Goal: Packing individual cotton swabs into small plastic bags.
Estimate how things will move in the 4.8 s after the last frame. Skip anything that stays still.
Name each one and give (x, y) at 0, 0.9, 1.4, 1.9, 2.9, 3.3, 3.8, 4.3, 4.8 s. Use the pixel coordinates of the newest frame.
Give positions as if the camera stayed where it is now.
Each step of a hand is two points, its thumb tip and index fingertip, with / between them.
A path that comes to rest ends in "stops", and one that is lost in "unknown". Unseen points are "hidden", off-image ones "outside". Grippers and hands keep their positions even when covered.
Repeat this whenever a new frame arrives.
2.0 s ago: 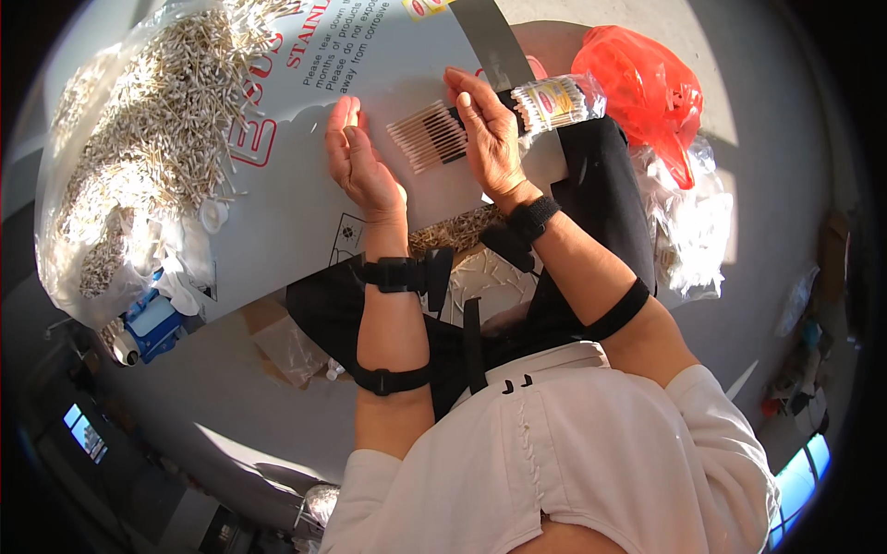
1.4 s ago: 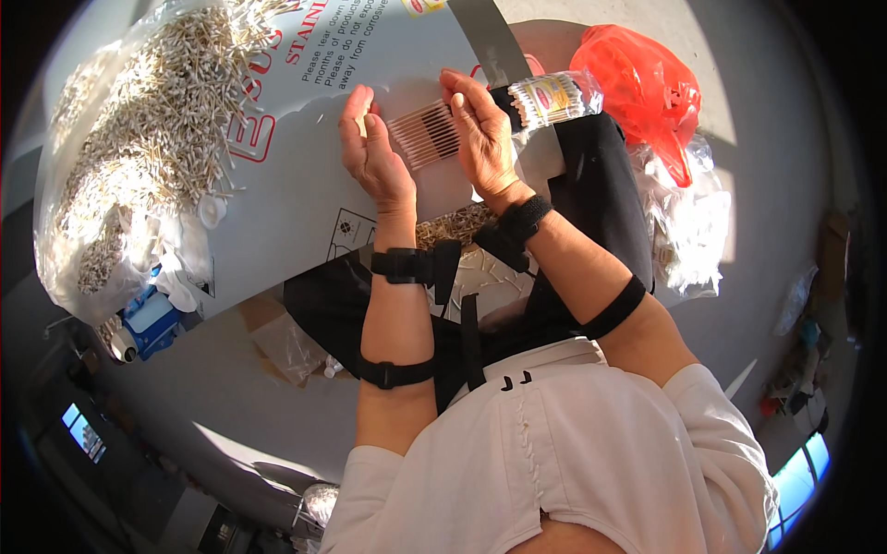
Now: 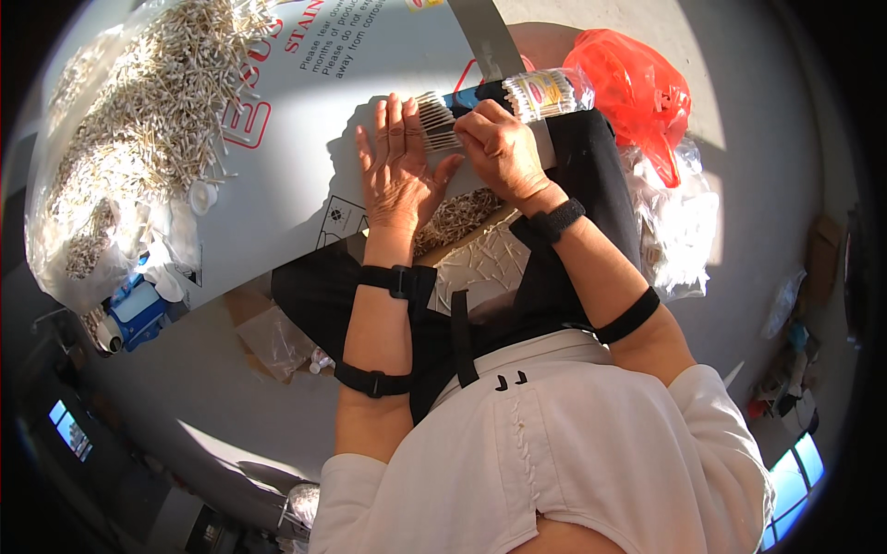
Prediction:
right hand: (462, 132)/(459, 129) (455, 127)/(452, 122) (456, 121)/(448, 107) (454, 107)/(452, 101) (472, 146)/(431, 91) (461, 143)/(438, 115) (464, 140)/(462, 134) (461, 137)/(464, 135) (462, 126)/(457, 112)

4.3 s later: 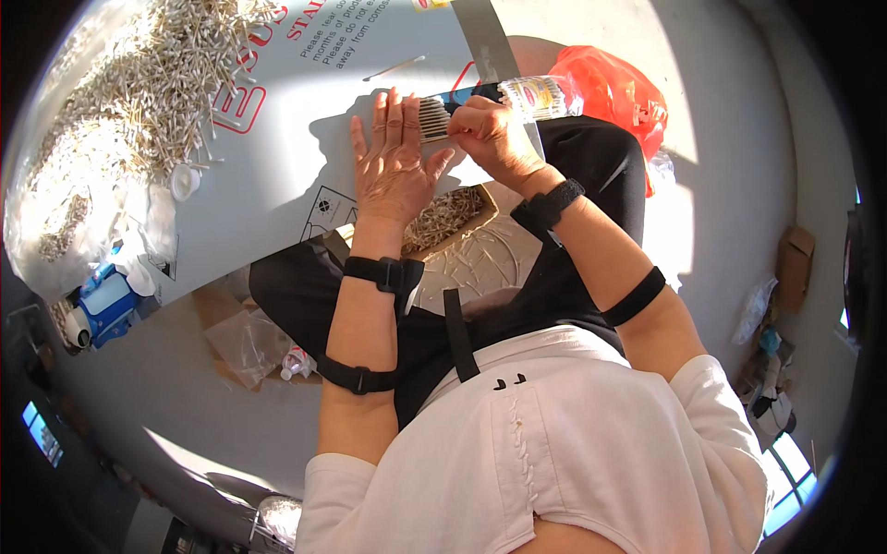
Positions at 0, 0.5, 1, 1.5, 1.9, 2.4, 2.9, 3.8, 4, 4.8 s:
small clear plastic swab bag with yellow label: (542, 97) (542, 97) (542, 97) (532, 99) (529, 102) (522, 100) (526, 99) (551, 92) (548, 97) (543, 96)
bunch of wooden cotton swabs: (432, 119) (433, 119) (436, 118) (456, 113) (490, 109) (488, 106) (496, 103) hidden hidden hidden
right hand: (453, 136)/(456, 134) (454, 126)/(451, 112) (453, 130)/(440, 98) (518, 101)/(512, 71) (515, 103)/(507, 73) (540, 77)/(543, 65) (530, 83)/(531, 73) (513, 88)/(510, 72) (530, 86)/(523, 72) (533, 84)/(526, 72)

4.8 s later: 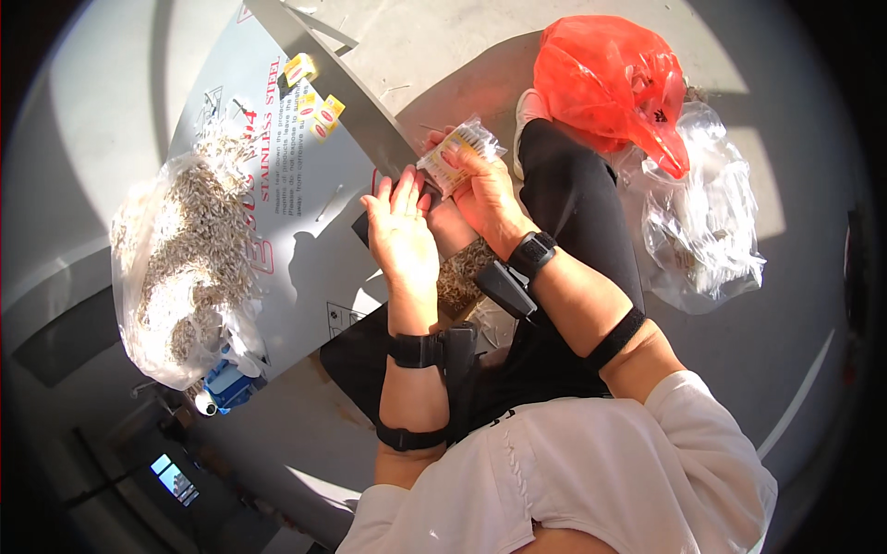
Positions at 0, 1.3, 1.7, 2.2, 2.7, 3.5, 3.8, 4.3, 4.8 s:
small clear plastic swab bag with yellow label: (459, 157) (475, 138) (465, 188) (426, 256) (404, 242) (401, 233) (403, 232) (406, 238) (397, 245)
left hand: (355, 196)/(385, 175) (403, 190)/(402, 174) (440, 246)/(427, 206) (416, 267)/(406, 255) (400, 236)/(399, 224) (406, 219)/(406, 216) (406, 232)/(392, 215) (410, 240)/(398, 230) (402, 246)/(394, 249)
right hand: (449, 145)/(448, 130) (461, 130)/(464, 111) (462, 162)/(453, 164) (419, 219)/(412, 231) (409, 233)/(406, 219) (412, 216)/(416, 211) (421, 219)/(414, 208) (425, 238)/(405, 228) (414, 241)/(418, 241)

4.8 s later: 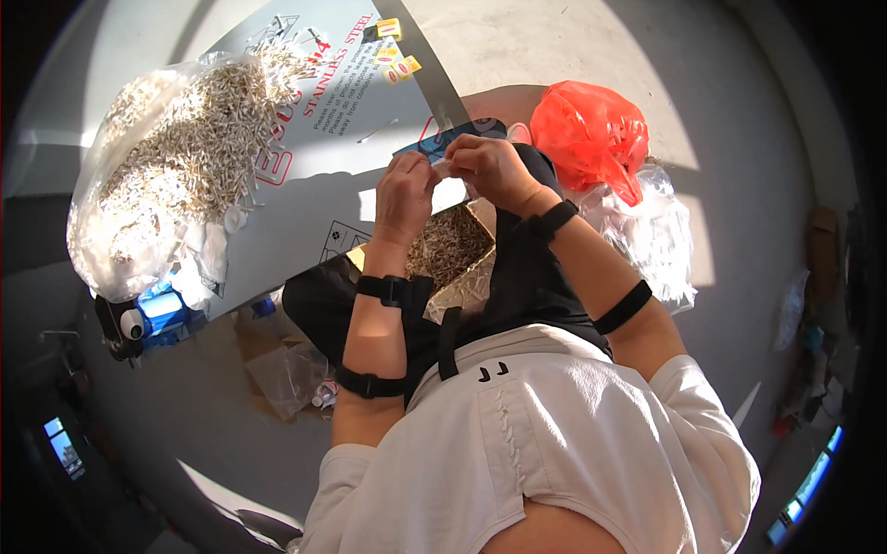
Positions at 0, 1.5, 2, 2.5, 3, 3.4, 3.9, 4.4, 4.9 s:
left hand: (436, 178)/(432, 177) (423, 185)/(424, 173) (417, 180)/(415, 179) (424, 184)/(418, 182) (423, 180)/(420, 179) (418, 181)/(419, 171) (422, 184)/(422, 174) stops
right hand: (452, 174)/(456, 174) (452, 177)/(453, 171) (453, 182)/(450, 173) (454, 173)/(457, 172) (448, 177)/(452, 174) (445, 183)/(444, 170) (443, 182)/(441, 169) stops

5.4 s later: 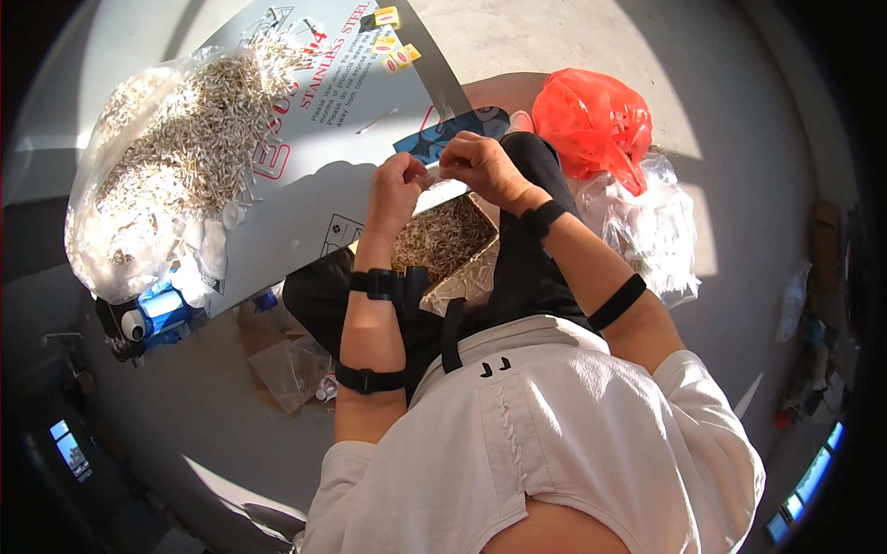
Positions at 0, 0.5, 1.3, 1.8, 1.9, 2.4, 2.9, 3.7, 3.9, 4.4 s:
small clear plastic swab bag with yellow label: (432, 175) (434, 172) (437, 170) (432, 171) (432, 171) (428, 174) (435, 170) (446, 167) (426, 168) (415, 196)
left hand: (428, 183)/(420, 174) (423, 173)/(418, 170) (430, 173)/(424, 171) (423, 179)/(421, 170) (419, 178)/(418, 171) (412, 180)/(411, 173) (421, 176)/(418, 170) (425, 177)/(420, 172) (417, 188)/(413, 187) (427, 215)/(392, 170)
right hand: (444, 174)/(446, 168) (444, 172)/(448, 163) (445, 170)/(447, 162) (437, 172)/(441, 164) (438, 170)/(442, 161) (441, 166)/(442, 160) (438, 170)/(441, 160) (474, 157)/(476, 149) (472, 134)/(468, 170) (440, 213)/(424, 193)

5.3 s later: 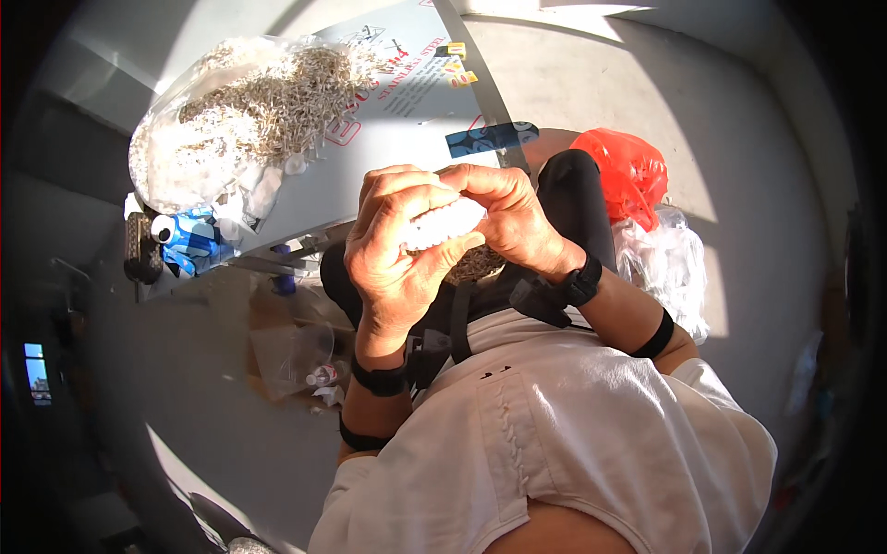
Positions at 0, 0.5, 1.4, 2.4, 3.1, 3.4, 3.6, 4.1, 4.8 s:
small clear plastic swab bag with yellow label: (443, 223) (439, 202) (445, 187) (451, 193) (463, 206) (457, 202) (459, 205) (458, 205) (461, 198)
left hand: (487, 228)/(451, 196) (460, 212)/(430, 183) (451, 194)/(429, 183) (452, 203)/(432, 179) (450, 213)/(442, 193) (442, 210)/(434, 196) (444, 209)/(438, 197) (438, 208)/(441, 192) (452, 203)/(448, 188)
right hand: (443, 230)/(427, 196) (431, 221)/(421, 188) (451, 200)/(450, 178) (457, 216)/(456, 180) (476, 216)/(468, 191) (476, 220)/(472, 191) (471, 218)/(468, 190) (474, 208)/(468, 191) (468, 209)/(469, 189)

